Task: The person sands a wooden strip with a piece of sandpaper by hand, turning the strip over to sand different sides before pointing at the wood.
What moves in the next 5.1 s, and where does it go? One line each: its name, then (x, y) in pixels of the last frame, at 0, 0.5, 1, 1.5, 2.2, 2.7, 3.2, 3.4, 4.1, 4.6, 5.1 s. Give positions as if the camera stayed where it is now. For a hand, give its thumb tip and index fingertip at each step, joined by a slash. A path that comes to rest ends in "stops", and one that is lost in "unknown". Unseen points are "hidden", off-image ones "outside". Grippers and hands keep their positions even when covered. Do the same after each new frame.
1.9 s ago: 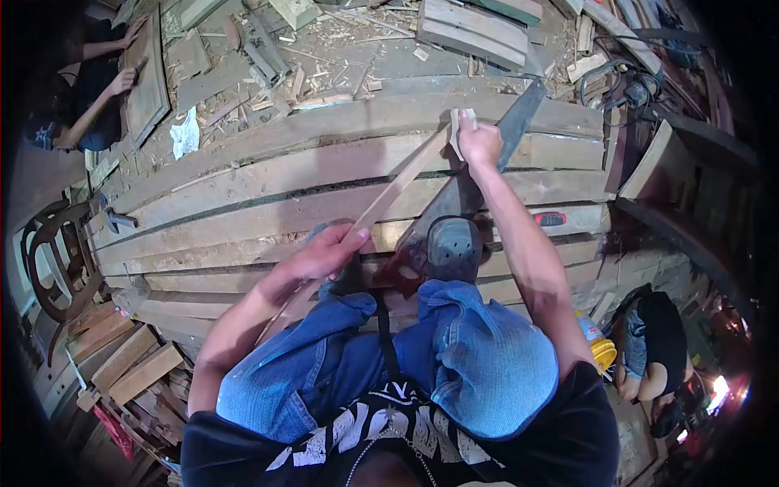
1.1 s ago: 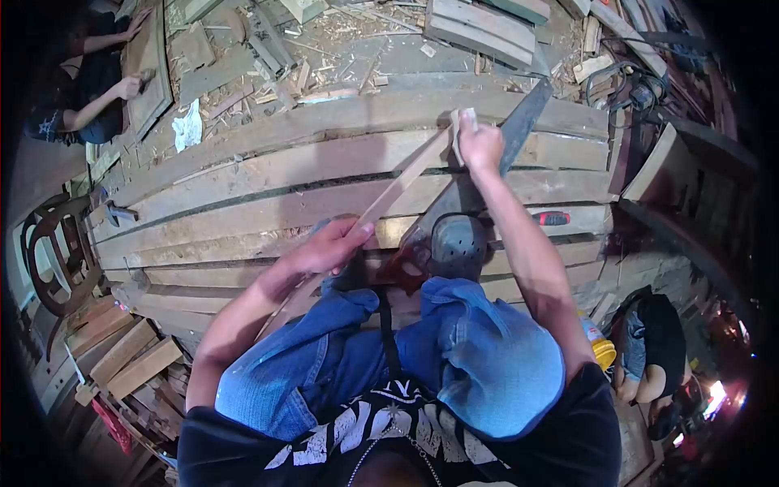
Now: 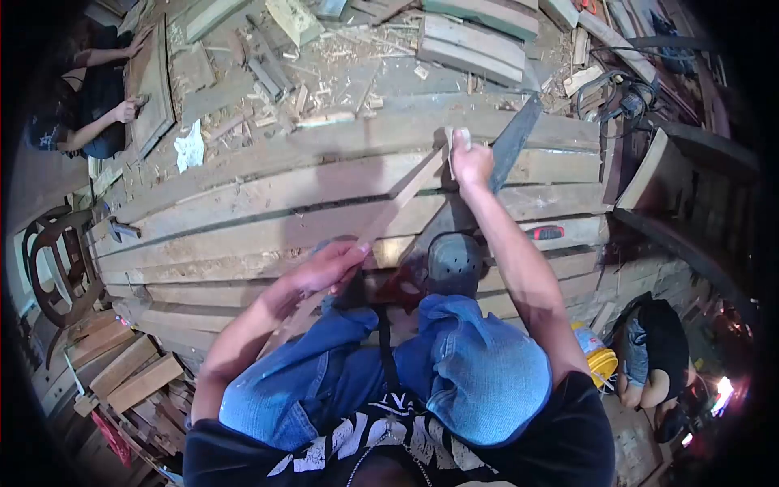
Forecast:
long thin wooden strip: (363, 237) (353, 231) (352, 231) (351, 234) (349, 236) (348, 238) (346, 239) (345, 239) (346, 239) (348, 234) (347, 231)
folded piece of pale sandpaper: (455, 145) (420, 151) (436, 139) (437, 135) (420, 162) (414, 162) (394, 184) (372, 223) (414, 169) (405, 175) (417, 159)
left hand: (367, 243)/(357, 269) (355, 237)/(348, 259) (355, 238)/(348, 259) (358, 240)/(350, 259) (357, 243)/(349, 262) (355, 244)/(353, 257) (352, 243)/(352, 259) stops
right hand: (452, 138)/(456, 161) (423, 133)/(431, 159) (434, 126)/(440, 150) (442, 118)/(444, 145) (417, 147)/(429, 168) (410, 154)/(413, 182) (392, 173)/(403, 186) (367, 211)/(387, 225) (401, 171)/(410, 189) (407, 162)/(418, 178) (415, 145)/(424, 165)

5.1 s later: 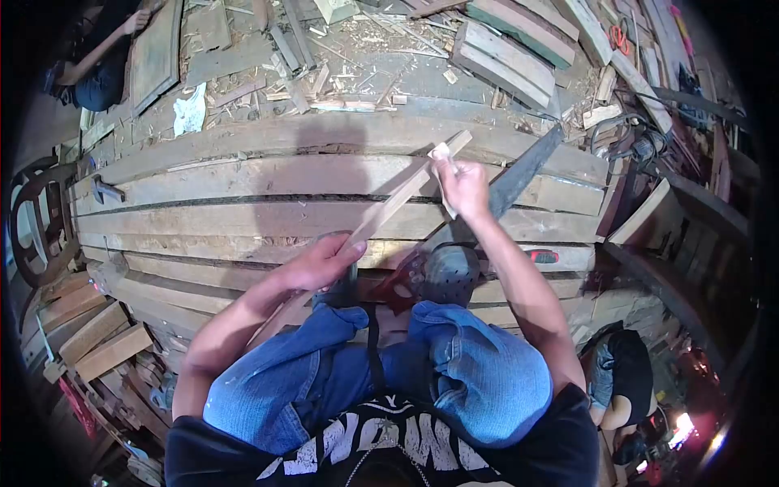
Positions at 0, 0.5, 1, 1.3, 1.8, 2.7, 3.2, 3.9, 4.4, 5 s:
folded piece of pale sandpaper: (439, 168) (440, 159) (414, 177) (388, 211) (431, 172) (424, 178) (393, 221) (385, 237) (394, 207) (437, 166)
left hand: (364, 243)/(360, 258) (367, 241)/(361, 259) (365, 239)/(350, 266) (364, 240)/(349, 267) (365, 244)/(349, 270) (363, 244)/(348, 269) (363, 242)/(347, 268) (363, 241)/(354, 268) (366, 240)/(356, 266) (367, 238)/(358, 262)
right hand: (441, 154)/(443, 174) (440, 152)/(446, 168) (409, 176)/(414, 198) (398, 190)/(410, 212) (421, 170)/(427, 194) (415, 181)/(423, 205) (401, 199)/(408, 214) (369, 232)/(396, 232) (387, 210)/(397, 224) (436, 156)/(442, 168)

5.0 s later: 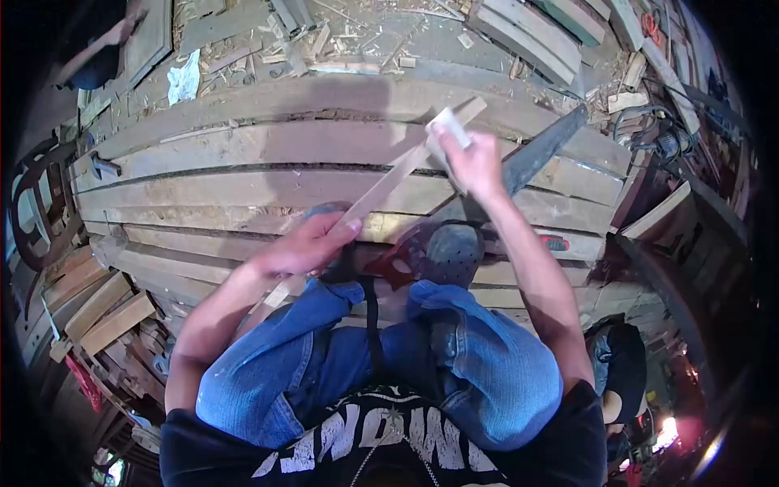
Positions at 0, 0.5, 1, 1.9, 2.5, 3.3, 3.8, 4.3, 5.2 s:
folded piece of pale sandpaper: (444, 138) (476, 125) (479, 122) (483, 113) (482, 118) (467, 130) (462, 135) (475, 126) (441, 151)
left hand: (359, 218)/(349, 243) (363, 226)/(352, 247) (362, 231)/(351, 234) stops
right hand: (444, 127)/(451, 141) (469, 114)/(475, 132) (474, 110)/(472, 129) (481, 97)/(483, 118) (478, 106)/(481, 127) (464, 112)/(469, 134) (462, 119)/(464, 137) (475, 110)/(469, 131) (440, 139)/(444, 155)

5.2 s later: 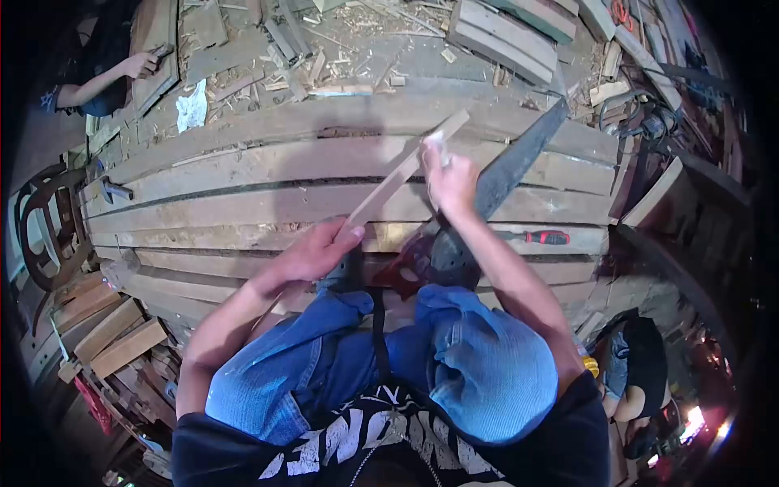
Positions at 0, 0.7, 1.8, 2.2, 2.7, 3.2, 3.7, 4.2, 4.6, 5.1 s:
long thin wooden strip: (355, 222) (355, 223) (355, 224) (355, 225) (354, 230) stops
folded piece of pale sandpaper: (433, 156) (433, 157) (385, 202) (422, 162) (370, 221) (381, 210) (427, 163) (412, 175) (462, 128) (454, 133)
left hand: (364, 230)/(358, 239) (363, 230)/(357, 244) (362, 229)/(354, 248) (363, 234)/(358, 253) (366, 249)/(363, 247) stops
right hand: (431, 144)/(437, 159) (429, 149)/(436, 164) (385, 192)/(390, 204) (413, 163)/(417, 180) (368, 210)/(386, 221) (374, 203)/(387, 212) (417, 150)/(425, 171) (414, 165)/(424, 178) (456, 115)/(466, 137) (451, 124)/(460, 144)

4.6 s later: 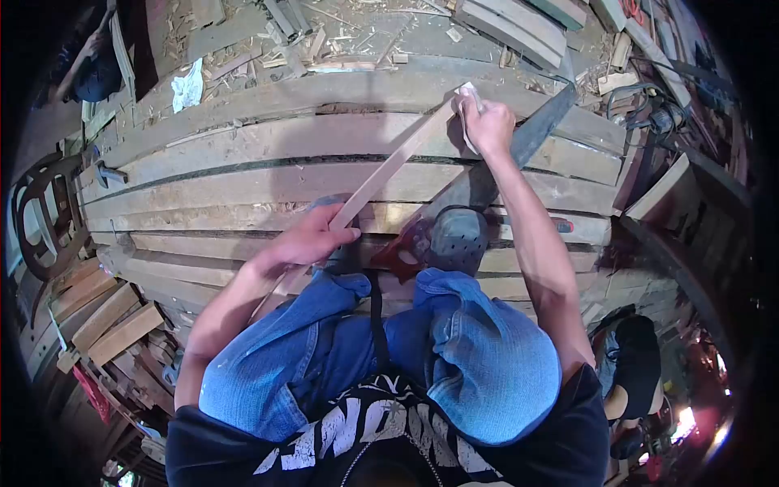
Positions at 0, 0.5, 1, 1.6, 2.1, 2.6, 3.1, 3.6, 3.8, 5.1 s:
folded piece of pale sandpaper: (467, 107) (458, 111) (465, 108) (465, 114) (461, 118) (477, 137) (421, 179) (408, 224) (406, 234) (452, 171)
left hand: (362, 235)/(360, 227) (362, 232)/(361, 221) (359, 234)/(358, 226) (356, 236)/(357, 221) (350, 230)/(348, 215) (358, 222)/(343, 218) (352, 223)/(336, 216) (351, 220)/(333, 214) (351, 221)/(334, 214) (350, 222)/(335, 207)
right hand: (461, 93)/(471, 116) (456, 102)/(464, 124) (457, 90)/(466, 115) (462, 97)/(469, 121) (459, 109)/(462, 131) (473, 122)/(471, 144) (418, 159)/(427, 134) (397, 209)/(398, 158) (395, 221)/(389, 171) (442, 152)/(452, 112)

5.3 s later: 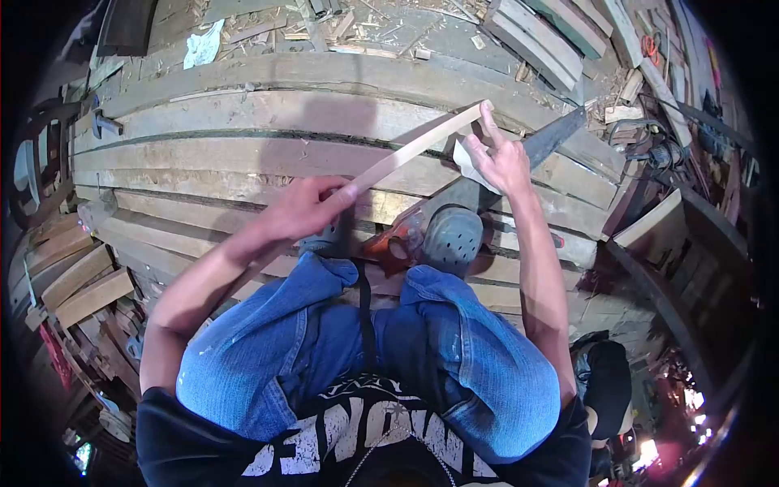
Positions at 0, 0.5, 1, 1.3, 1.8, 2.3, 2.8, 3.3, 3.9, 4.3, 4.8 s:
long thin wooden strip: (354, 187) (359, 194) (368, 191) (364, 193) (364, 202) (359, 197) (349, 204) (347, 200) (347, 192) (350, 201) (347, 201)
folded piece of pale sandpaper: (471, 162) (460, 165) (456, 186) (431, 218) (504, 162) (417, 227) (387, 263) (440, 202) (464, 192) (527, 152) (525, 159)
left hand: (356, 193)/(346, 184) (364, 193)/(357, 214) (353, 170)/(349, 220) (352, 174)/(350, 219) (351, 188)/(343, 233) (353, 179)/(349, 221) (352, 176)/(351, 216) (353, 173)/(350, 211) (350, 166)/(348, 206) (352, 174)/(346, 218) (346, 175)/(344, 218)
right hand: (465, 140)/(485, 107) (446, 157)/(468, 138) (444, 170)/(515, 120) (420, 201)/(438, 144) (488, 147)/(538, 95) (396, 226)/(407, 152) (371, 263)/(363, 187) (421, 195)/(452, 113) (449, 182)/(487, 108) (522, 134)/(560, 84) (516, 148)/(557, 93)

